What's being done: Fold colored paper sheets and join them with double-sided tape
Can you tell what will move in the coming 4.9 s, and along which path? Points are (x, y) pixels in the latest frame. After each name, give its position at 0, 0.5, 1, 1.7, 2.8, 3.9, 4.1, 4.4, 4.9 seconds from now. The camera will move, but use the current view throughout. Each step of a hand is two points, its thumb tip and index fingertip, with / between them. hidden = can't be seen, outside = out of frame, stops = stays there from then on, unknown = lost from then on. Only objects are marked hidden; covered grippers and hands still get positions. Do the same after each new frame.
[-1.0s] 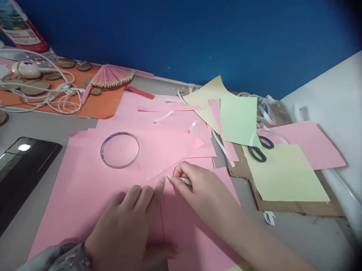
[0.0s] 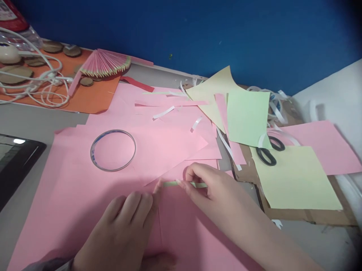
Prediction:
thin green paper strip: (187, 184) (186, 184) (183, 189) (181, 189) (190, 186) (185, 190) (186, 192) (188, 191) (190, 190)
left hand: (175, 247)/(159, 193) (171, 244)/(160, 193) (173, 246)/(161, 192) (174, 250)/(173, 195) (176, 250)/(171, 193) (175, 254)/(174, 194) (177, 255)/(173, 192) (173, 249)/(175, 189) (172, 252)/(172, 194)
right hand: (189, 181)/(194, 191) (190, 183)/(196, 191) (185, 187)/(194, 196) (177, 181)/(191, 193) (186, 181)/(196, 190) (184, 186)/(195, 196) (184, 186)/(195, 199) (186, 183)/(196, 195) (182, 187)/(194, 202)

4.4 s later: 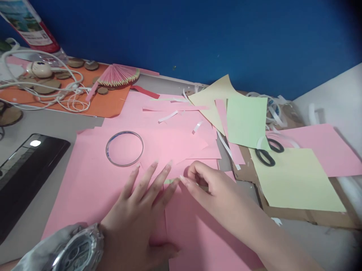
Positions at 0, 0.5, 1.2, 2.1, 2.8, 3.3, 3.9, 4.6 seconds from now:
thin green paper strip: (189, 184) (191, 184) (182, 190) (184, 181) (182, 180) (183, 180) (183, 186) (181, 190)
left hand: (175, 238)/(178, 183) (175, 240)/(175, 188) (182, 246)/(170, 187) (180, 240)/(174, 189) (177, 242)/(162, 181) (176, 241)/(172, 185) (176, 239)/(168, 184) (177, 243)/(167, 186)
right hand: (188, 178)/(196, 189) (184, 181)/(195, 194) (173, 187)/(173, 203) (180, 178)/(184, 191) (179, 177)/(183, 188) (181, 179)/(186, 187) (175, 182)/(175, 193) (172, 186)/(176, 200)

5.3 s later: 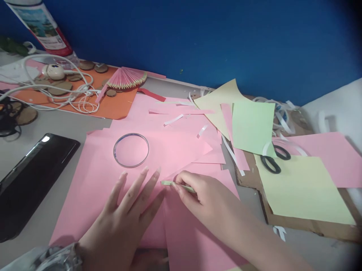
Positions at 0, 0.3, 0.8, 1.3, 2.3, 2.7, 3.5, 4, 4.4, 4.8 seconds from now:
thin green paper strip: (184, 187) (181, 184) (183, 184) (188, 193) (191, 203) (192, 203) (192, 202) (188, 202) (195, 201) (196, 199)
left hand: (167, 249)/(167, 190) (163, 240)/(164, 187) (164, 229)/(163, 184) (167, 248)/(166, 194) (175, 270)/(179, 217) (171, 265)/(176, 215) (173, 251)/(174, 198) (173, 251)/(175, 199) (176, 252)/(176, 199) (174, 249)/(177, 199)
right hand: (181, 184)/(188, 197) (178, 183)/(185, 194) (182, 184)/(184, 188) (188, 193)/(192, 200) (190, 201)/(195, 210) (190, 201)/(193, 210) (192, 201)/(204, 215) (199, 197)/(214, 211) (209, 194)/(218, 206) (210, 192)/(216, 205)

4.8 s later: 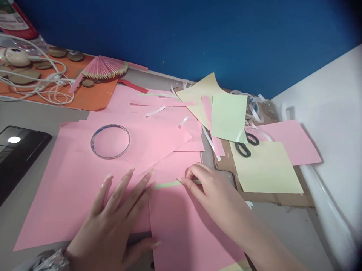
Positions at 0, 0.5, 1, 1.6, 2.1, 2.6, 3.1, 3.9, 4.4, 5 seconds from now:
thin green paper strip: (175, 184) (174, 183) (174, 183) (183, 184) (187, 181) (186, 180) (186, 180) (185, 181) (189, 182) (187, 184)
left hand: (155, 231)/(157, 184) (156, 233)/(157, 185) (162, 235)/(165, 186) (178, 239)/(179, 182) (185, 231)/(185, 181) (182, 229)/(185, 181) (181, 229)/(185, 182) (183, 229)/(185, 182) (182, 231)/(184, 182) (180, 233)/(186, 185)
right hand: (188, 176)/(193, 187) (187, 177)/(193, 186) (186, 178)/(190, 184) (197, 182)/(195, 185) (199, 178)/(204, 185) (199, 176)/(202, 183) (197, 175)/(204, 183) (198, 177)/(201, 183) (213, 179)/(212, 185) (205, 180)/(205, 190)

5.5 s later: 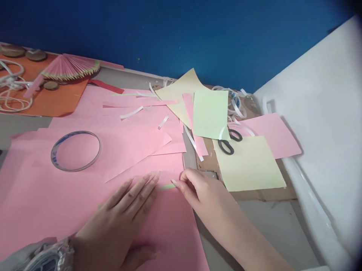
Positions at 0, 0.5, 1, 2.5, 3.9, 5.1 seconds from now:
right hand: (181, 179)/(188, 191) (180, 182)/(183, 188) (180, 182)/(184, 189) (199, 170)/(203, 185) (182, 187)/(187, 185) (197, 177)/(198, 178)

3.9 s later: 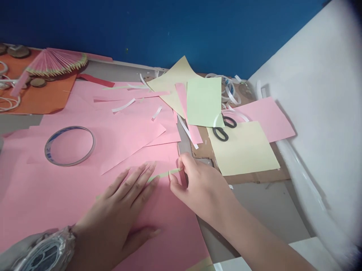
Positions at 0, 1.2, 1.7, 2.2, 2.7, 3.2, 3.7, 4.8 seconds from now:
thin green paper strip: (157, 177) (157, 177) (157, 177) (153, 180) (164, 167) (164, 165) (168, 142) (167, 152)
pink sheet with yellow-green border: (157, 224) (157, 224) (157, 224) (150, 227) (146, 221) (155, 215) (167, 186) (170, 191)
left hand: (155, 225)/(159, 181) (154, 224)/(159, 181) (151, 216)/(159, 178) (149, 201)/(154, 177) (165, 172)/(150, 184) (159, 166)/(152, 176) (137, 142)/(130, 154) (143, 147)/(149, 131)
right hand: (178, 175)/(182, 173) (191, 165)/(192, 165) (182, 177)/(187, 175) (175, 176)/(182, 187) (187, 161)/(197, 174) (181, 162)/(186, 175) (210, 134)/(208, 147) (256, 141)/(262, 138)

